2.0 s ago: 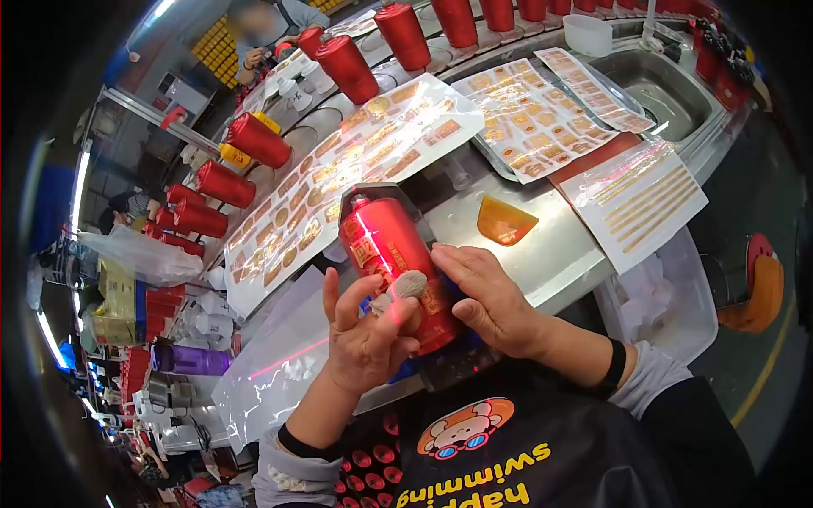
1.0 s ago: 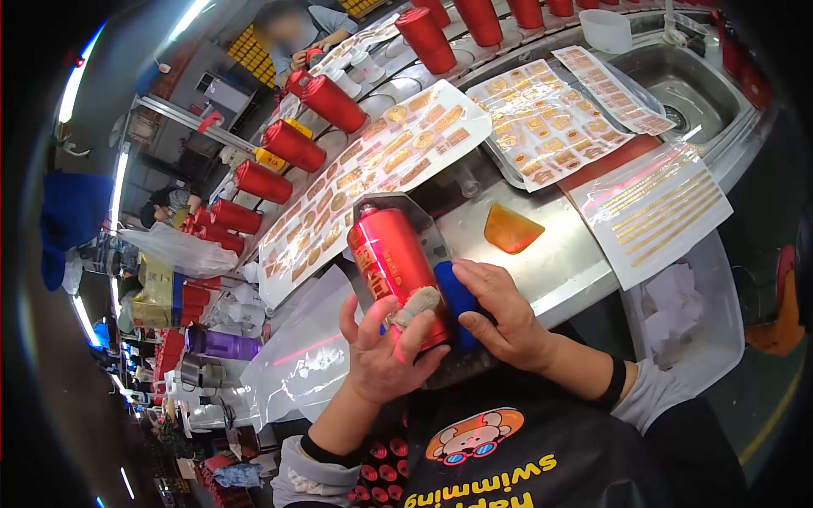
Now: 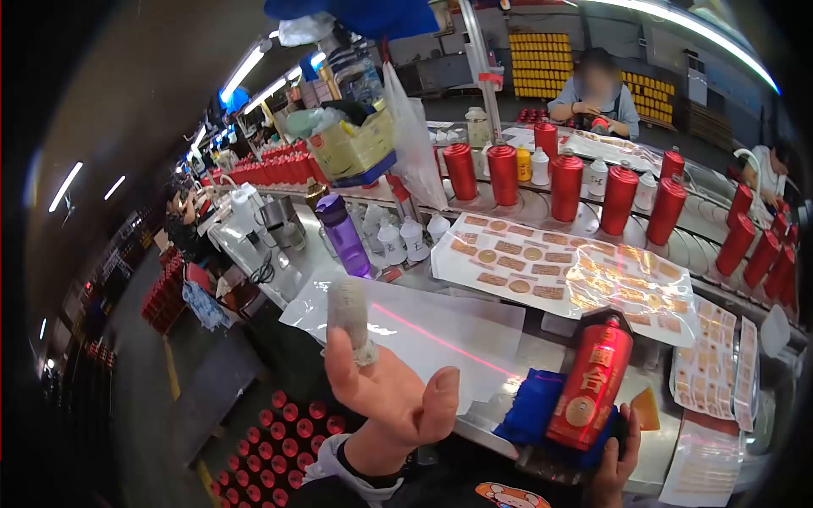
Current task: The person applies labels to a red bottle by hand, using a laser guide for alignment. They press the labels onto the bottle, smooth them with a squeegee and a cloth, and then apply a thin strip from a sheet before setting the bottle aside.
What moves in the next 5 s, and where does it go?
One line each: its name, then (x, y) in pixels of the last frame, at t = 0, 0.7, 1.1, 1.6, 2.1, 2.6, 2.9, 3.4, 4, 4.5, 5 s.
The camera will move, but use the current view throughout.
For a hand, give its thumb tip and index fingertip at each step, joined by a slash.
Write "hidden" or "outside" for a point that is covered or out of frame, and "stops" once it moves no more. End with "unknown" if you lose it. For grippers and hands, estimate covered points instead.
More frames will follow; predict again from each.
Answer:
left hand: (447, 374)/(325, 328) (475, 368)/(430, 314) (471, 392)/(420, 332) (432, 388)/(372, 332) (448, 395)/(401, 342) (447, 404)/(400, 353) (443, 398)/(395, 345) (379, 338)/(318, 289) (404, 337)/(351, 293) (426, 340)/(366, 291) (441, 359)/(388, 310)

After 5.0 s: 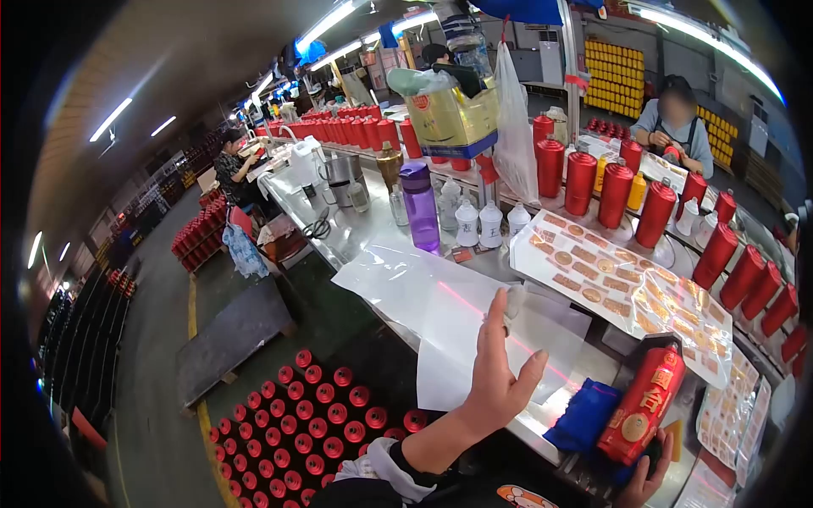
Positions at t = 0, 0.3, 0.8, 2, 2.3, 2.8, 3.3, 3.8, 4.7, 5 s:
dark green squeegee: (652, 455) (652, 454) (653, 453) (657, 433) (660, 442) (656, 453) (653, 448) (674, 431) (640, 456) (664, 458)
left hand: (538, 355)/(497, 295) (536, 354)/(495, 298) (563, 401)/(542, 341) (607, 451)/(645, 401) (616, 458)/(636, 401) (620, 460)/(634, 396) (598, 472)/(613, 433) (611, 460)/(627, 403) (613, 457)/(622, 394) (605, 460)/(625, 414)
right hand: (644, 457)/(667, 432) (645, 458)/(667, 433) (643, 459)/(666, 434) (659, 431)/(677, 410) (662, 440)/(678, 420) (661, 449)/(672, 434) (658, 444)/(666, 428) (667, 442)/(679, 430) (638, 471)/(650, 459) (659, 461)/(669, 450)

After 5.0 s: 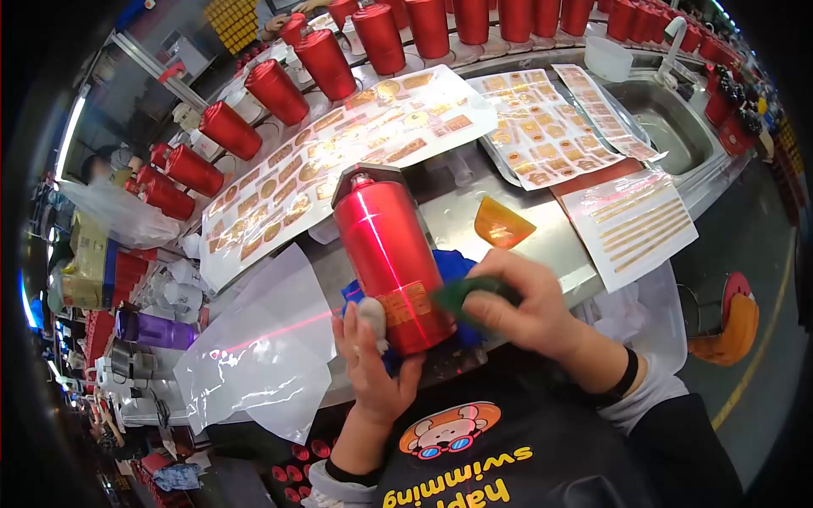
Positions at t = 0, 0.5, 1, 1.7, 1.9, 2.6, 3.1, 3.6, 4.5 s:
red bottle with gold labels: (393, 264) (394, 264) (391, 265) (388, 266) (384, 266) (374, 266) stops
dark green squeegee: (470, 296) (446, 284) (442, 292) (437, 370) (409, 312) (454, 271) (437, 265) (424, 272) (425, 273)
left hand: (422, 351)/(363, 315) (437, 344)/(390, 277) (416, 340)/(340, 298) (424, 342)/(333, 293) (423, 343)/(330, 297) (412, 340)/(389, 289) (378, 306)/(331, 256) (383, 305)/(335, 257) unknown
right hand: (466, 307)/(467, 282) (455, 290)/(449, 271) (440, 306)/(427, 281) (435, 372)/(416, 354) (409, 303)/(405, 281) (443, 268)/(449, 258) (411, 276)/(409, 262) (399, 285)/(405, 260) (403, 290)/(408, 264)

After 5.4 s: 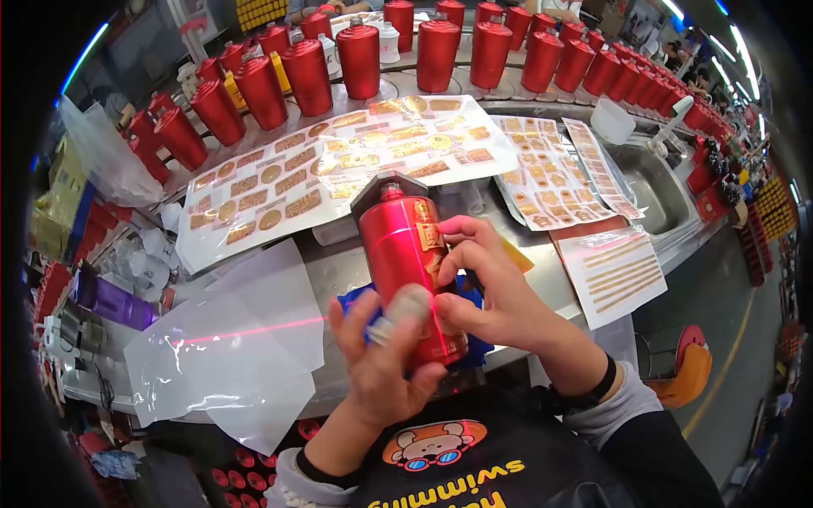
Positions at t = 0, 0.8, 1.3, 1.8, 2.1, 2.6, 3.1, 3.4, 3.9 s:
red bottle with gold labels: (410, 273) (419, 277) (418, 279) (415, 278) (416, 279) (427, 280) (416, 281) (416, 279) (423, 282)
dark green squeegee: (469, 284) (484, 290) (475, 352) (499, 346) (485, 330) (484, 330) (484, 329) (485, 331) (501, 324)
left hand: (445, 366)/(411, 312) (443, 370)/(432, 324) (440, 359)/(386, 309) (436, 363)/(375, 308) (433, 365)/(377, 306) (434, 354)/(371, 298) (414, 385)/(400, 350) (404, 392)/(382, 359) (447, 369)/(472, 353)
right hand: (440, 305)/(449, 280) (470, 302)/(467, 258) (482, 363)/(481, 348) (492, 361)/(492, 336) (484, 335)/(487, 321) (483, 336)/(484, 322) (482, 334)/(483, 323) (483, 333)/(484, 321) (495, 332)/(496, 318)

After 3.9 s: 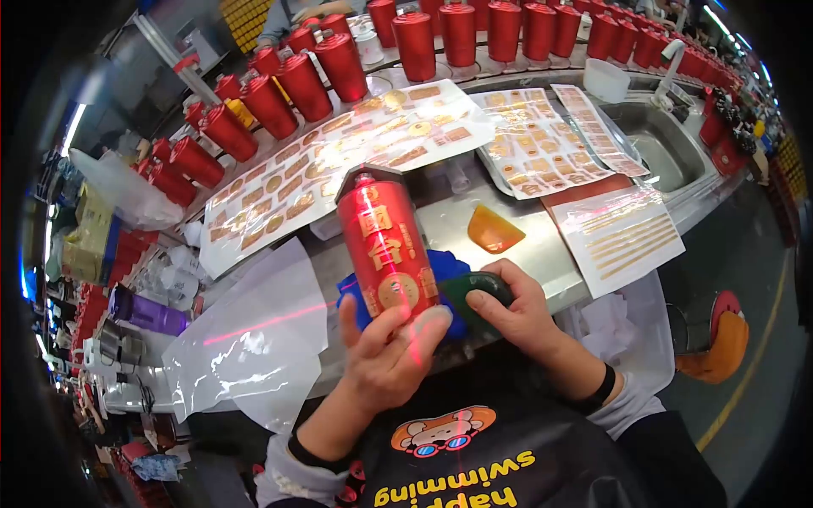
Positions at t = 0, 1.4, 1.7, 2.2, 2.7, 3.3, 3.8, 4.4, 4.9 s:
dark green squeegee: (474, 293) (648, 268) (648, 270) (648, 264) (653, 265) hidden hidden (526, 253) (535, 251)
thin gold label strip: (639, 259) (624, 269) (619, 276) (616, 281) (619, 280) (614, 280) (487, 302) (489, 287) (500, 281)
left hand: (423, 341)/(440, 322) (397, 330)/(351, 291) (399, 329)/(353, 290) (402, 333)/(346, 290) (398, 334)/(350, 292) (397, 332)/(351, 298) (404, 335)/(349, 295) (419, 338)/(377, 295) (432, 327)/(408, 270)
right hand: (467, 301)/(470, 288) (627, 283)/(631, 269) (626, 285)/(628, 270) (627, 284)/(632, 278) (631, 277)/(637, 275) (624, 282)/(632, 279) (515, 306)/(516, 300) (504, 302)/(508, 294) (514, 295)/(519, 290)

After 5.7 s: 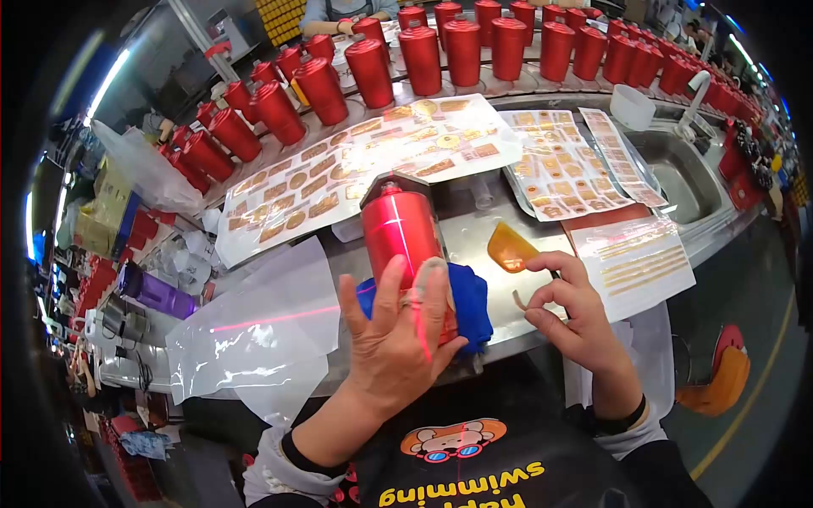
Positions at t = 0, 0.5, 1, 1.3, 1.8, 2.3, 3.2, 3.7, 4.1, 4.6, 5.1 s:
dark green squeegee: (556, 276) (514, 290) (481, 303) (484, 301) (494, 307) (497, 311) (499, 315) (497, 314) (506, 319) (508, 315) (511, 310)
thin gold label strip: (520, 302) (465, 330) (434, 349) (433, 345) (445, 339) (443, 339) (449, 337) (446, 338) (462, 335) stops
left hand: (454, 345)/(435, 273) (429, 353)/(373, 292) (410, 348)/(397, 351) (400, 344)/(391, 345) (410, 336)/(386, 323) (407, 337)/(383, 320) (414, 337)/(383, 314) (402, 361)/(394, 358) (425, 370)/(438, 369) (428, 363)/(437, 362) (430, 362)/(441, 361)
right hand: (529, 317)/(536, 313) (486, 344)/(487, 336) (456, 350)/(462, 340) (459, 340)/(468, 333) (467, 337)/(476, 331) (471, 335)/(479, 330) (474, 334)/(484, 331) (478, 329)/(483, 330) (481, 334)/(489, 335) (479, 334)/(489, 331) (484, 329)/(495, 328)

